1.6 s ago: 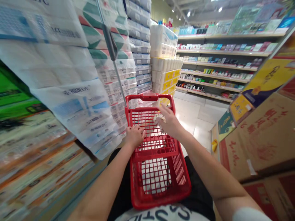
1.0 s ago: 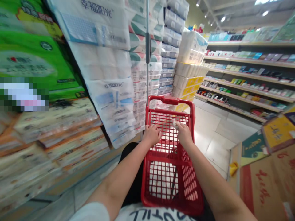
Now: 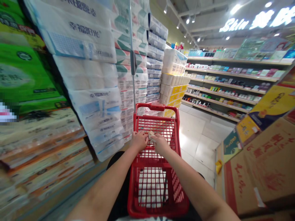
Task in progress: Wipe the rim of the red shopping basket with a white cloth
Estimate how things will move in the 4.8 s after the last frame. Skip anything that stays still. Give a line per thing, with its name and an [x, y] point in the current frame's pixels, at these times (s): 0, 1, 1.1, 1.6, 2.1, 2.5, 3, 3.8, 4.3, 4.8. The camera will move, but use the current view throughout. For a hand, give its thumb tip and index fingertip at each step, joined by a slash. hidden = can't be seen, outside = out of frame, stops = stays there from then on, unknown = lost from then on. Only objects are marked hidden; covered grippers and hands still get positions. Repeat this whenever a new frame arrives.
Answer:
white cloth: [151, 136] [163, 128] [167, 125] [170, 123] [157, 132] [160, 131] [153, 135] [155, 135] [156, 133] [160, 132]
right hand: [157, 140]/[152, 136] [166, 133]/[162, 128] [169, 130]/[165, 124] [170, 128]/[168, 124] [162, 139]/[156, 134] [161, 140]/[156, 132] [157, 142]/[152, 136] [158, 143]/[154, 137] [160, 141]/[155, 135] [163, 139]/[159, 131]

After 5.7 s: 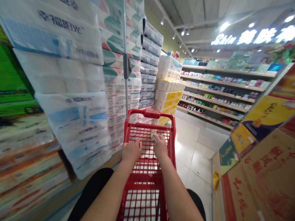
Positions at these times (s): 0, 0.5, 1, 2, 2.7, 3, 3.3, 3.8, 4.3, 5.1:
red shopping basket: [147, 172] [147, 169] [146, 167] [145, 170] [146, 170] [150, 163] [154, 158] [154, 159] [151, 160] [147, 161]
white cloth: [153, 135] [152, 135] [160, 134] [151, 138] [159, 136] [161, 134] [164, 134] [167, 135] [161, 134] [152, 133]
left hand: [141, 142]/[139, 144] [141, 137]/[139, 138] [142, 139]/[141, 143] [140, 140]/[140, 143] [142, 138]/[141, 143] [148, 136]/[148, 141] [152, 136]/[152, 141] [152, 137]/[153, 140] [150, 136]/[148, 140] [145, 137]/[144, 139]
right hand: [156, 141]/[152, 134] [157, 142]/[151, 135] [159, 140]/[157, 133] [152, 144]/[149, 138] [159, 143]/[158, 137] [160, 142]/[157, 135] [165, 140]/[162, 134] [168, 139]/[166, 134] [162, 141]/[160, 134] [153, 141]/[150, 133]

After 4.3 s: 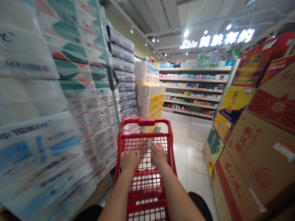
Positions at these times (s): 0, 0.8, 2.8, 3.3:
white cloth: [150, 145] [140, 147] [135, 155] [140, 145]
left hand: [139, 151]/[138, 155] [133, 154]/[133, 156] [131, 154]/[132, 157] [129, 156]/[131, 156]
right hand: [153, 152]/[149, 144] [143, 155]/[137, 148] [146, 152]/[141, 149] [141, 159]/[136, 148]

